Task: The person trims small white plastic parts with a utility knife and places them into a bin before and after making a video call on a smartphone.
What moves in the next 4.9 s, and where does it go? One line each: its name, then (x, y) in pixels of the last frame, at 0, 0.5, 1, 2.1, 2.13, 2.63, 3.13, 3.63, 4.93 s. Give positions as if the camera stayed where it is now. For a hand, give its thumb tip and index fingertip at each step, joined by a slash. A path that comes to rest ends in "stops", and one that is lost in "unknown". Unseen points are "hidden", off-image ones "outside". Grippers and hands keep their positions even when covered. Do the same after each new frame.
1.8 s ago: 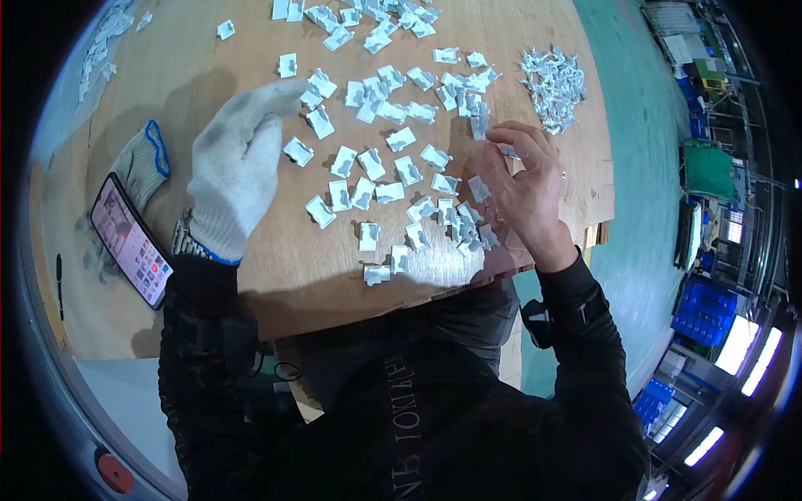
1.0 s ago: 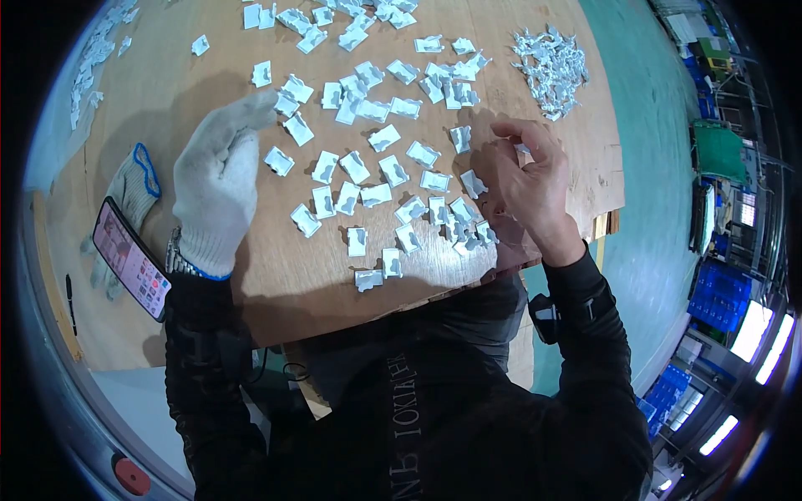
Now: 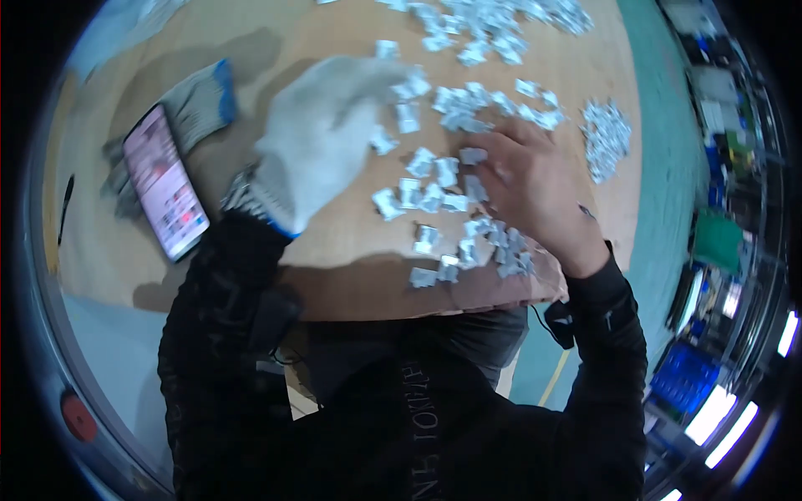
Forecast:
metal utility knife: (566, 197) (566, 197) (566, 197) (566, 197) (566, 197) (578, 196) (492, 155) (490, 147) (484, 146)
small white plastic part: (472, 155) (491, 153) (479, 118) hidden hidden hidden (440, 104) (442, 113) (433, 111)
left hand: (362, 93)/(398, 73) (437, 129)/(452, 89) (433, 103)/(445, 105) (418, 86)/(420, 84) (418, 86)/(420, 84) (402, 74)/(414, 92) (411, 83)/(421, 97) (411, 86)/(428, 92) (407, 79)/(429, 97)
right hand: (485, 166)/(475, 141) (456, 176)/(457, 134) (458, 137)/(458, 106) (559, 160)/(560, 143) (566, 172)/(568, 155) (584, 215)/(587, 199) (509, 175)/(500, 160) (500, 163)/(489, 148) (495, 158)/(482, 151)

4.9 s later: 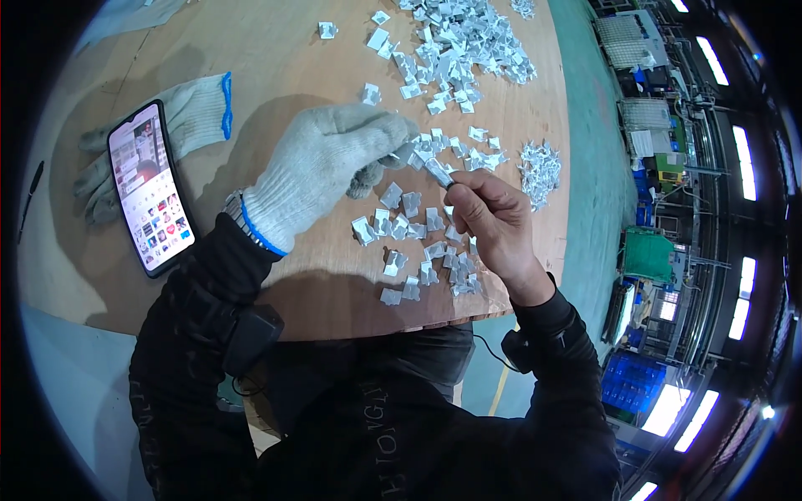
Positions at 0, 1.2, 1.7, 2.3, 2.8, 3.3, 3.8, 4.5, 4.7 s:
metal utility knife: (447, 183) (446, 187) (443, 183) (438, 189) (450, 161) (436, 153) (434, 152) (450, 154) (450, 155)
left hand: (399, 124)/(410, 140) (398, 128)/(403, 136) (396, 123)/(398, 126) (397, 129)/(397, 129) (397, 130)/(396, 129) (402, 136)/(398, 140) (401, 139)/(400, 141) (418, 146)/(424, 151) (418, 149)/(418, 151)
right hand: (456, 193)/(443, 187) (447, 202)/(438, 194) (449, 196)/(441, 185) (441, 202)/(431, 194) (436, 169)/(422, 171) (420, 154)/(411, 166) (419, 157)/(413, 167) (443, 159)/(426, 168) (439, 158)/(428, 169)

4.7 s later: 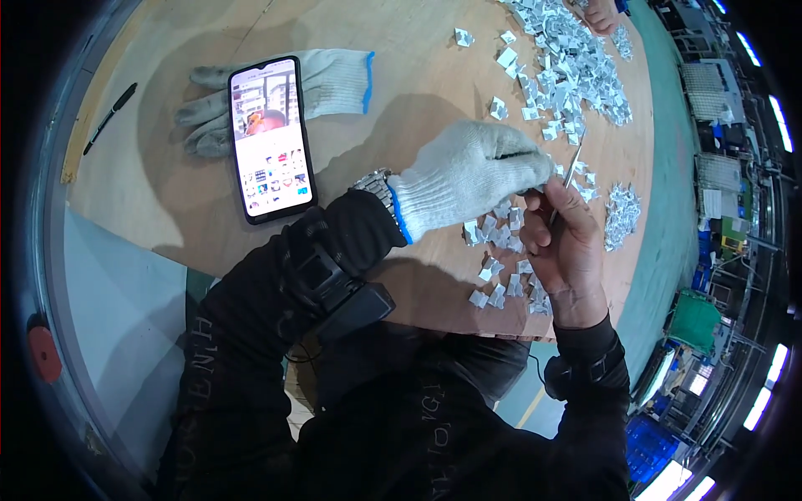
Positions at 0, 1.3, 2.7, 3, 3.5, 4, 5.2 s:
metal utility knife: (565, 182) (574, 272) hidden hidden (577, 272) hidden (576, 278)
small white plastic part: hidden (565, 205) (550, 210) (549, 210) (549, 210) (552, 204) (523, 190)
left hand: (543, 170)/(537, 172) (486, 228)/(475, 219) (475, 145)/(504, 150) (470, 138)/(499, 143) (469, 133)/(492, 132) (495, 126)/(512, 107) (530, 163)/(543, 187)
right hand: (554, 183)/(544, 189) (575, 285)/(579, 274) (563, 221)/(556, 211) (588, 227)/(585, 219) (589, 272)/(593, 264) (553, 216)/(562, 203) (575, 291)/(582, 280)

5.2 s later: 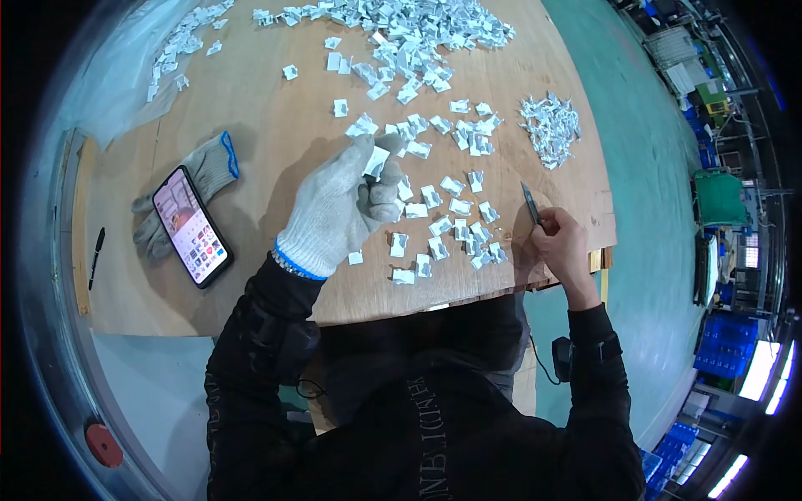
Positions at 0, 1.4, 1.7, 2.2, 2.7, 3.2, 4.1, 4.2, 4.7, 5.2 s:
metal utility knife: (534, 212) (419, 204) (433, 189) (421, 205) (421, 209) (395, 224) (438, 168) (438, 168) (446, 182) (427, 206)
small white plastic part: (376, 162) (390, 150) (387, 150) (385, 150) (382, 148) (393, 154) (397, 169) (397, 172) (398, 175) (389, 171)
left hand: (360, 137)/(396, 147) (371, 150)/(388, 144) (366, 150)/(389, 144) (365, 148)/(384, 141) (358, 148)/(382, 140) (362, 151)/(387, 146) (381, 145)/(398, 154) (384, 146)/(400, 154) (384, 150)/(398, 154) (370, 143)/(395, 162)
right hand: (537, 225)/(542, 211) (426, 204)/(411, 205) (435, 193)/(422, 191) (425, 202)/(410, 204) (427, 200)/(408, 202) (416, 213)/(395, 215) (412, 171)/(404, 180) (413, 168)/(405, 177) (423, 184)/(406, 185) (437, 213)/(412, 206)

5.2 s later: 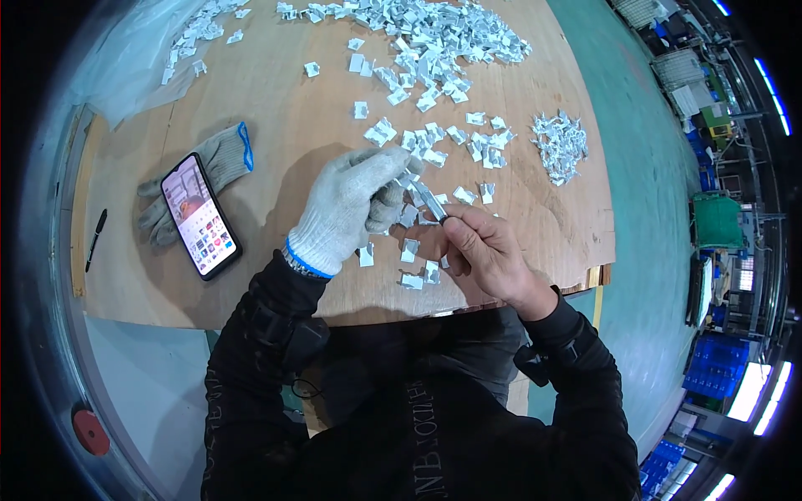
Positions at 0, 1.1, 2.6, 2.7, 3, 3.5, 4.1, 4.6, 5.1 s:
metal utility knife: (441, 215) (433, 225) (436, 185) (436, 185) (434, 184) (445, 180) (446, 200) (431, 213) (435, 200)
left hand: (391, 150)/(414, 171) (391, 150)/(412, 170) (396, 154)/(395, 152) stops
right hand: (452, 224)/(426, 215) (440, 237)/(422, 242) (425, 167)/(412, 179) (424, 166)/(412, 180) (420, 162)/(414, 188) (449, 182)/(424, 193) (450, 209)/(432, 212) (433, 229)/(422, 238) (439, 206)/(419, 218)

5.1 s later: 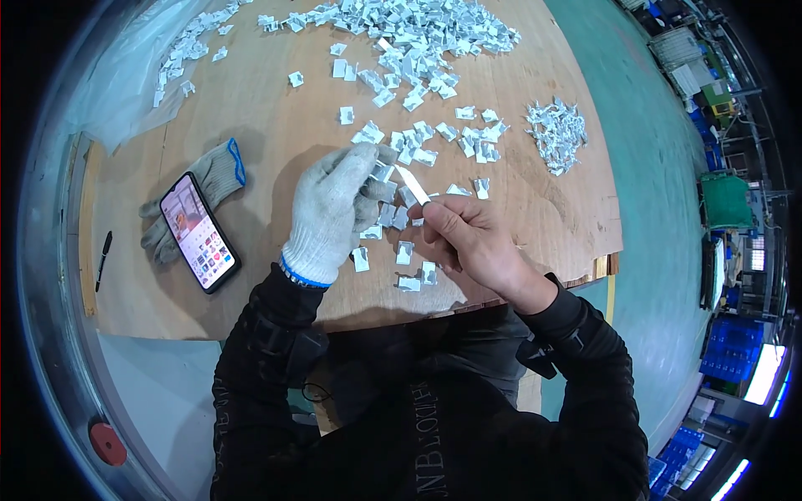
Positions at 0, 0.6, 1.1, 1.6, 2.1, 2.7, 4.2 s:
metal utility knife: (424, 200) (414, 174) (418, 187) (412, 178) (494, 174) (539, 178) (572, 218)
black smartphone: (199, 233) (199, 233) (199, 233) (199, 233) (199, 233) (199, 233) (171, 209)
left hand: (365, 150)/(387, 159) (371, 154)/(385, 161) (380, 162)/(383, 157) (364, 158)/(379, 160) (365, 185)/(382, 173) (187, 296)/(176, 281) (200, 269)/(159, 228)
right hand: (428, 206)/(409, 220) (396, 179)/(394, 185) (401, 187)/(398, 186) (395, 179)/(387, 188) (483, 188)/(469, 193) (539, 193)/(538, 184) (559, 234)/(567, 219)

